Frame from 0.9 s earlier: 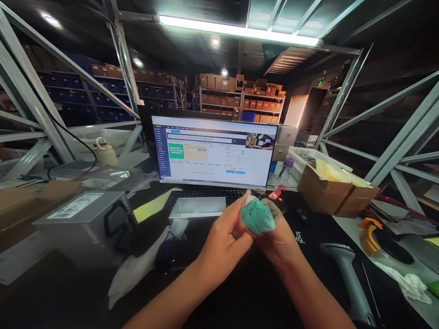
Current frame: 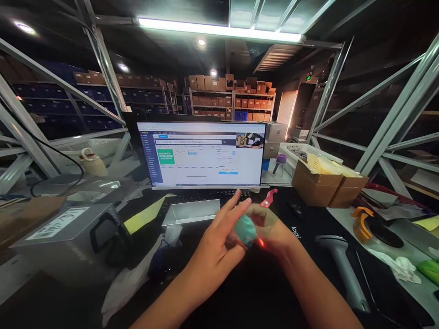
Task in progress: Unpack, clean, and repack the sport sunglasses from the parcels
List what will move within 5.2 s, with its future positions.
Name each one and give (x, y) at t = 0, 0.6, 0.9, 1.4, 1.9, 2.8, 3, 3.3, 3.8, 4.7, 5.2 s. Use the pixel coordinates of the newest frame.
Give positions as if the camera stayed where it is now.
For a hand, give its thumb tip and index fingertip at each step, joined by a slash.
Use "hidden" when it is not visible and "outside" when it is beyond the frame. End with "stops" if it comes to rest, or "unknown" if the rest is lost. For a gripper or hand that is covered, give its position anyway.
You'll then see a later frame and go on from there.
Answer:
red sport sunglasses: (252, 227) (251, 218) (251, 218) (251, 227) (256, 225) (233, 199) (239, 204) (244, 217) (234, 213) (224, 202) (237, 202)
small white cleaning cloth: (246, 230) (260, 217) (264, 216) (251, 232) (262, 213) (237, 225) (245, 225) (259, 220) (280, 218) (253, 219) (242, 231)
left hand: (237, 241)/(247, 201) (232, 239)/(245, 201) (233, 241)/(243, 203) (235, 243)/(244, 201) (236, 243)/(250, 203) (225, 219)/(224, 190) (230, 221)/(239, 196) (228, 225)/(247, 200) (211, 219)/(226, 198) (213, 212)/(218, 192) (231, 228)/(236, 207)
right hand: (241, 234)/(239, 225) (261, 217)/(258, 205) (270, 213)/(260, 201) (243, 253)/(263, 234) (262, 208)/(256, 204) (232, 225)/(252, 227) (247, 214)/(268, 220) (262, 204)/(276, 207) (283, 218)/(298, 219) (249, 221)/(265, 225) (244, 231)/(260, 240)

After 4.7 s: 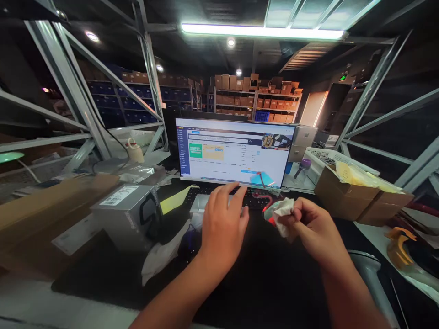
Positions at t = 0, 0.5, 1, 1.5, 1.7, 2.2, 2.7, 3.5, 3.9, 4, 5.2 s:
red sport sunglasses: (257, 195) (268, 197) (279, 212) (270, 195) (280, 198) (269, 200) (265, 209) (302, 231) (310, 246) (308, 247) (304, 280)
small white cleaning cloth: (282, 216) (271, 224) (297, 225) (268, 220) (289, 220) (312, 192) (279, 194) (311, 248) (314, 271) (309, 271) (315, 267)
left hand: (245, 202)/(253, 184) (258, 220)/(266, 201) (249, 223)/(274, 210) (256, 207)/(261, 205) (266, 215)/(271, 213) (254, 211)/(260, 214) (268, 215)/(269, 214) (295, 250)/(293, 252) (302, 268)/(299, 265) (299, 271)/(297, 269) (280, 288)/(285, 289)
right hand: (278, 216)/(294, 223) (273, 225)/(289, 235) (297, 206)/(313, 212) (266, 218)/(285, 221) (293, 211)/(296, 211) (324, 189)/(331, 189) (277, 211)/(274, 192) (325, 241)/(318, 231) (320, 281)/(308, 248) (318, 280)/(305, 251) (317, 257)/(316, 255)

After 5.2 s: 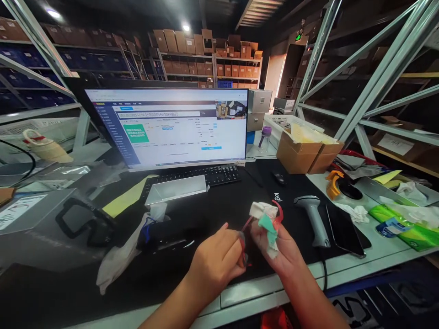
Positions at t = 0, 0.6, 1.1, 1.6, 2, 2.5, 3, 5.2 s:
red sport sunglasses: (258, 238) (254, 235) (252, 234) (251, 229) (251, 238) (253, 232) (255, 239) (236, 219)
small white cleaning cloth: (266, 224) (260, 236) (254, 235) (276, 235) (255, 216) (274, 199) (267, 208) (279, 223)
left hand: (240, 250)/(244, 250) (239, 251)/(239, 250) (240, 248)/(242, 251) (234, 246)/(234, 248) (243, 251)/(240, 248) (237, 248)/(238, 248) (242, 257)/(237, 256) (224, 220)/(229, 222)
right hand: (267, 215)/(268, 213) (272, 231)/(264, 219) (252, 236)/(246, 233) (277, 228)/(271, 225) (267, 233)/(258, 212) (280, 195)/(274, 187) (277, 203)/(278, 204) (409, 216)/(430, 218)

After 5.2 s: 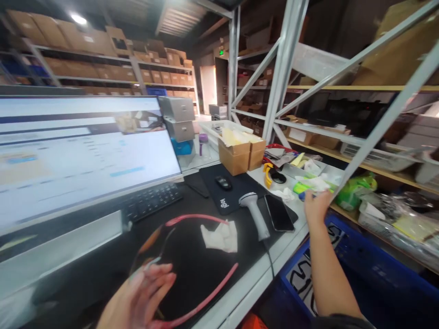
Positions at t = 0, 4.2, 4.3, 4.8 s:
red sport sunglasses: (168, 256) (171, 274) (160, 288) (157, 305)
large white tissue: hidden hidden (176, 250) (161, 272)
left hand: (147, 267)/(156, 267) (154, 276)/(167, 286) (156, 275)/(169, 290) (158, 286)/(177, 307)

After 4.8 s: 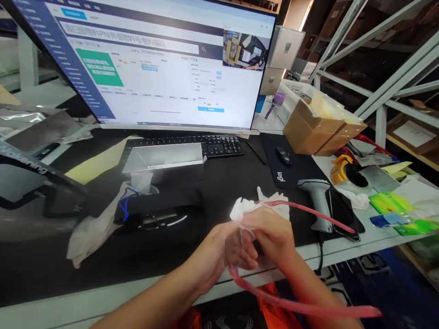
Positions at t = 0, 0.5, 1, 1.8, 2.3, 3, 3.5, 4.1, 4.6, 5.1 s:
red sport sunglasses: (239, 233) (239, 228) (241, 227) (239, 225) (241, 225) (240, 219) (232, 198) (257, 213) (259, 234) (265, 227)
large white tissue: (243, 210) (247, 204) (254, 205) (254, 203) (249, 205) (257, 210) (344, 238) (317, 238) (283, 220) (313, 208)
left hand: (242, 220)/(251, 243) (244, 219)/(248, 236) (246, 221)/(250, 239) (245, 219)/(250, 237) (247, 221)/(253, 244) (245, 218)/(247, 236) (235, 230)/(232, 219) (240, 238)/(244, 233) (249, 255)/(255, 248) (247, 247)/(254, 243)
right hand: (253, 223)/(240, 225) (256, 219)/(246, 217) (260, 225)/(251, 219) (261, 225)/(251, 217) (257, 227)/(246, 228) (261, 227)/(248, 224) (346, 228)/(352, 215) (315, 247)/(318, 242) (284, 211)/(276, 207) (324, 191)/(322, 188)

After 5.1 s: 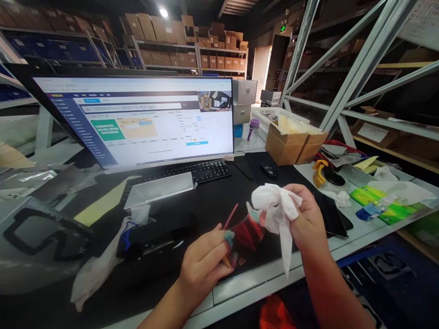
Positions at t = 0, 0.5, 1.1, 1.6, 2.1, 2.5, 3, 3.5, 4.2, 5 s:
red sport sunglasses: (246, 234) (248, 248) (252, 264) (254, 260) (247, 237) (240, 242) (242, 226) (242, 230) (238, 234) (219, 217)
large white tissue: (278, 210) (264, 235) (268, 263) (281, 245) (295, 209) (255, 233) (239, 233) (282, 240) (240, 267) (253, 227)
left hand: (233, 255)/(236, 249) (238, 265)/(239, 256) (243, 273)/(245, 270) (246, 274)/(247, 266) (232, 254)/(236, 253) (237, 256)/(239, 249) (233, 253)/(234, 243) (231, 252)/(230, 250) (232, 257)/(227, 251) (216, 237)/(217, 231)
right hand: (282, 195)/(282, 193) (260, 236)/(269, 237) (263, 258)/(262, 258) (270, 250)/(278, 231) (307, 215)/(309, 212) (261, 258)/(242, 242) (241, 255)/(225, 236) (284, 221)/(287, 208) (254, 274)/(257, 268) (265, 208)/(270, 214)

